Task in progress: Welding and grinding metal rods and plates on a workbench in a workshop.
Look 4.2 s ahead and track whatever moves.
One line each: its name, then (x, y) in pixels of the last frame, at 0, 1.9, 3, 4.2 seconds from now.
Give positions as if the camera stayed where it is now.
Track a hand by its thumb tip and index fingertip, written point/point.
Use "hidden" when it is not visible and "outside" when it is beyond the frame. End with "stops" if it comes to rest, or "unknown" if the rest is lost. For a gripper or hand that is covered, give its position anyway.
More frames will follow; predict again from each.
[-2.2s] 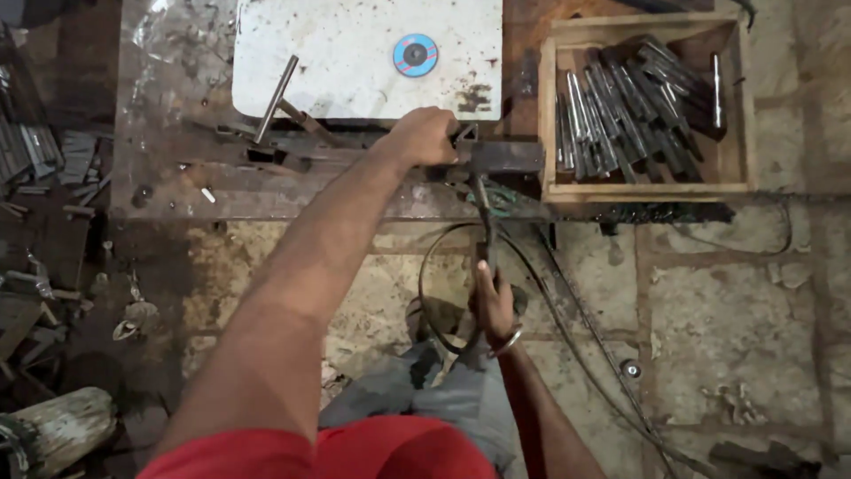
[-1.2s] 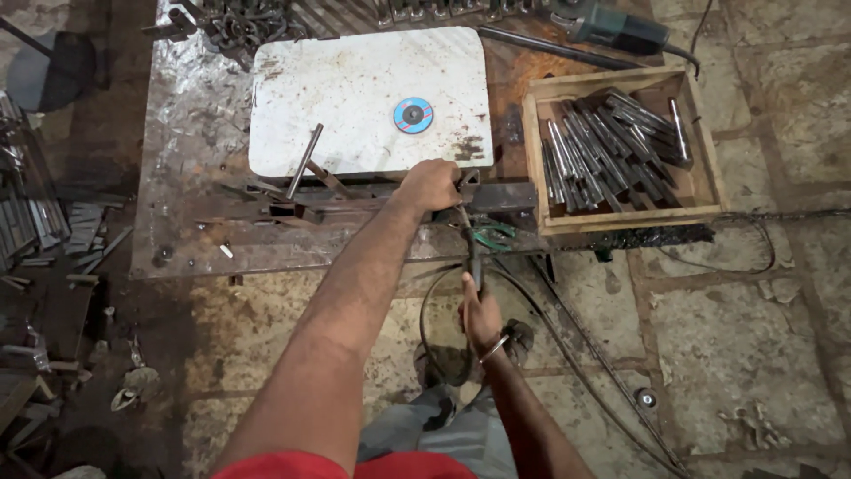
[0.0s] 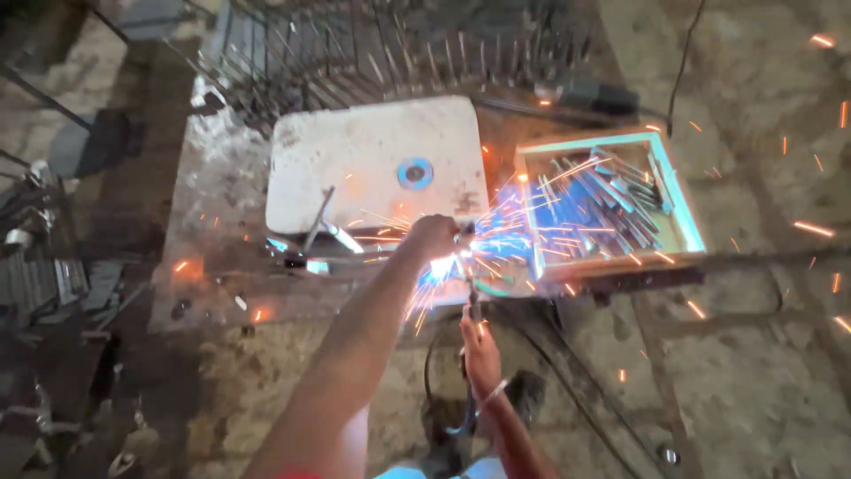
black welding torch with cable: (473, 301) (614, 188) hidden (446, 174)
left hand: (471, 240)/(454, 239) (482, 277)/(474, 257) (484, 292)/(472, 298) (440, 239)/(418, 244)
right hand: (466, 319)/(464, 339) (631, 180)/(590, 189) unknown

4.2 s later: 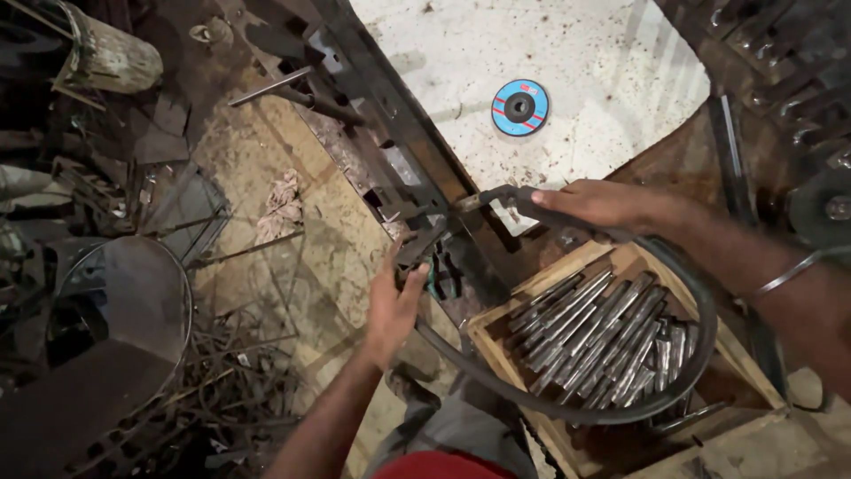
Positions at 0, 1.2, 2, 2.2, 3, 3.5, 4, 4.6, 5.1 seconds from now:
black welding torch with cable: (539, 204) (524, 154) (528, 171) (529, 174) (525, 191) (521, 193) (510, 197) (504, 199) (506, 205)
left hand: (424, 267)/(411, 235) (431, 232)/(418, 206) (417, 222)/(412, 197) (417, 217)/(412, 194) (415, 201)/(415, 194) (414, 184)/(416, 174) (417, 175)/(419, 164) (432, 166)/(439, 159) (434, 177)/(428, 140)
right hand: (533, 195)/(564, 235) (512, 149)/(552, 178) (518, 163)/(545, 195) (519, 166)/(553, 199) (520, 186)/(544, 220) (518, 187)/(532, 221) (510, 198)/(525, 232) (510, 206)/(512, 239) (509, 212)/(510, 236)

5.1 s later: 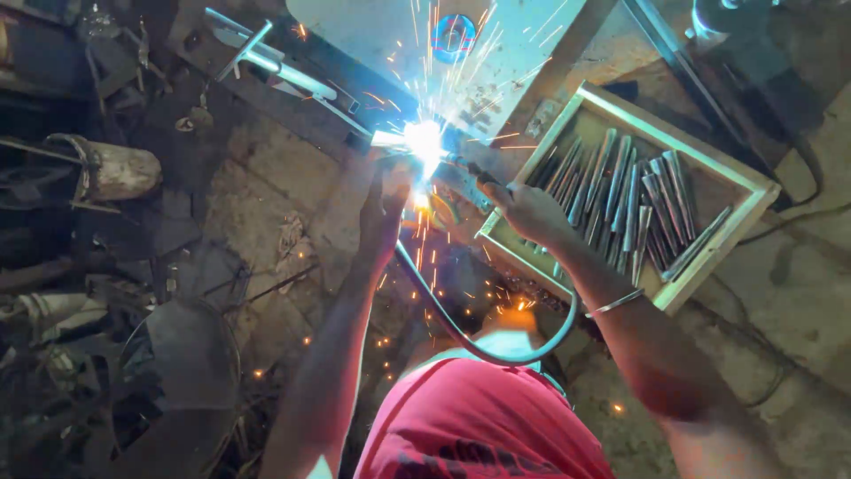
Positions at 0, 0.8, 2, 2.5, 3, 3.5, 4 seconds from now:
black welding torch with cable: (484, 181) (506, 140) (503, 124) (497, 120) stops
left hand: (404, 187)/(385, 158) (375, 225)/(363, 203) (368, 245)/(364, 229) (368, 247)/(363, 229) (373, 245)/(368, 229) (375, 245)/(369, 228) (376, 242)/(372, 222)
right hand: (488, 186)/(504, 208) (509, 154)/(520, 179) (503, 134)/(515, 160) (496, 130)/(507, 153) (497, 128)/(511, 149) stops

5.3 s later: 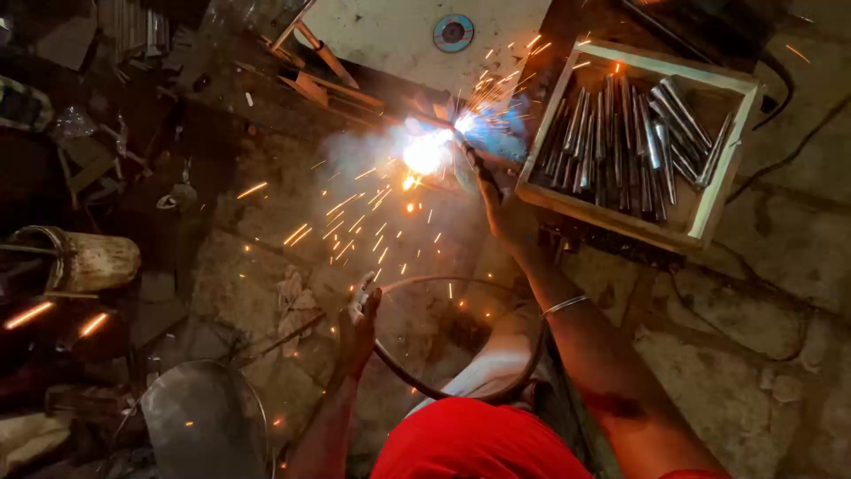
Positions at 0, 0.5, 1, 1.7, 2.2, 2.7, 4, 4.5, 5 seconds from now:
black welding torch with cable: (485, 178) (771, 180) (816, 289) (464, 250) (468, 224) (479, 216) (474, 216) stops
left hand: (378, 289)/(369, 276) (371, 273)/(376, 289) (398, 265)/(387, 251) (434, 198)/(427, 186) (467, 196)/(468, 162) (481, 197)/(476, 166) (477, 196)/(477, 182) (474, 198)/(470, 184) (476, 194)/(467, 202)
right hand: (483, 182)/(497, 178) (815, 205)/(780, 195) (821, 296)/(802, 321) (446, 268)/(476, 268) (452, 237)/(468, 253) (464, 224)/(488, 239) (455, 222)/(481, 236) (455, 225)/(471, 244) (455, 223)/(477, 236)

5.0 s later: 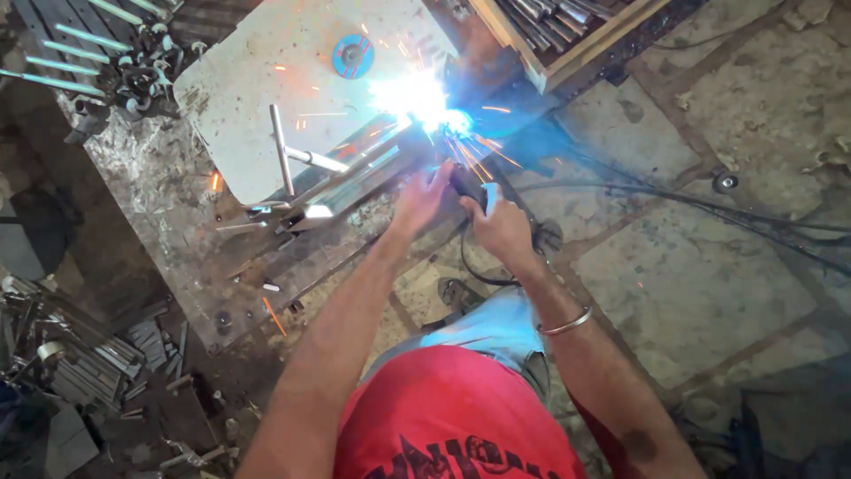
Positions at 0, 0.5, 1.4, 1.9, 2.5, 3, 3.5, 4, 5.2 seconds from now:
black welding torch with cable: (465, 181) (465, 179) (465, 179) (466, 178) (466, 178) (468, 181) (467, 181) (466, 180) (806, 230)
left hand: (448, 164)/(449, 179) (448, 164)/(444, 176) (450, 162)/(448, 172) (452, 160)/(447, 171) (450, 163)/(437, 174) (453, 165)/(445, 172) (453, 164)/(454, 181) (452, 166)/(455, 172) (377, 362)/(371, 361)
right hand: (463, 199)/(486, 187) (465, 197)/(485, 188) (465, 197)/(487, 188) (466, 195)/(485, 189) (467, 195)/(488, 187) (469, 197)/(495, 203) (467, 198)/(487, 190) (468, 198)/(489, 188) (810, 247)/(752, 235)

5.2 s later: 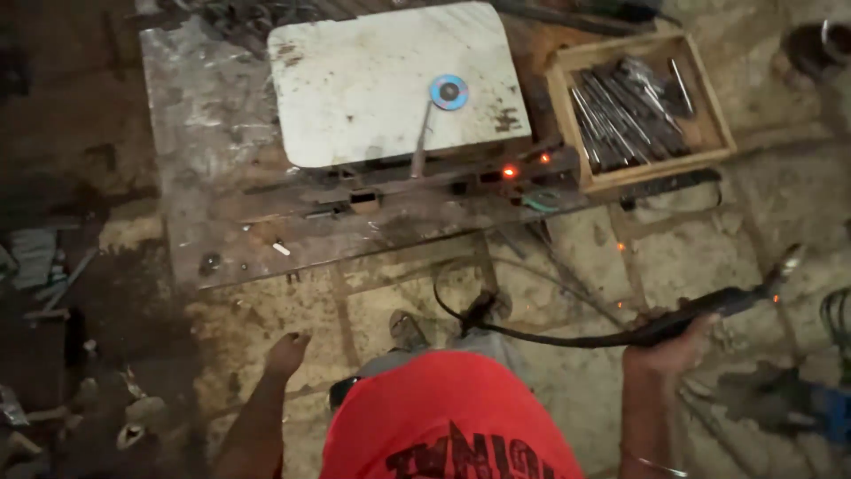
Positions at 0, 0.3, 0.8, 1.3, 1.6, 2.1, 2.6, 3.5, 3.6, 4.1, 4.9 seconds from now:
black welding torch with cable: (711, 306) (677, 173) (478, 73) (425, 100) stops
short shiny steel rod: hidden hidden hidden hidden hidden hidden outside (416, 118) (404, 117) (364, 128) hidden
left hand: (313, 331)/(304, 331) (313, 347)/(302, 348) (326, 351)/(321, 353) (265, 304)/(268, 307) (276, 137)/(260, 142) (314, 92)/(317, 104) (334, 85)/(335, 96) (325, 159)/(300, 136) (322, 164)/(298, 142) (336, 103)/(354, 110) (348, 102)/(346, 105)
right hand: (711, 317)/(675, 302) (699, 168)/(669, 166) (471, 57)/(469, 64) (567, 69)/(571, 67) (560, 116)/(578, 111) (544, 69)/(554, 78) (602, 12)/(601, 11) (407, 128)/(406, 114) (397, 127)/(397, 113) (356, 129)/(378, 113) (401, 112)/(422, 91)

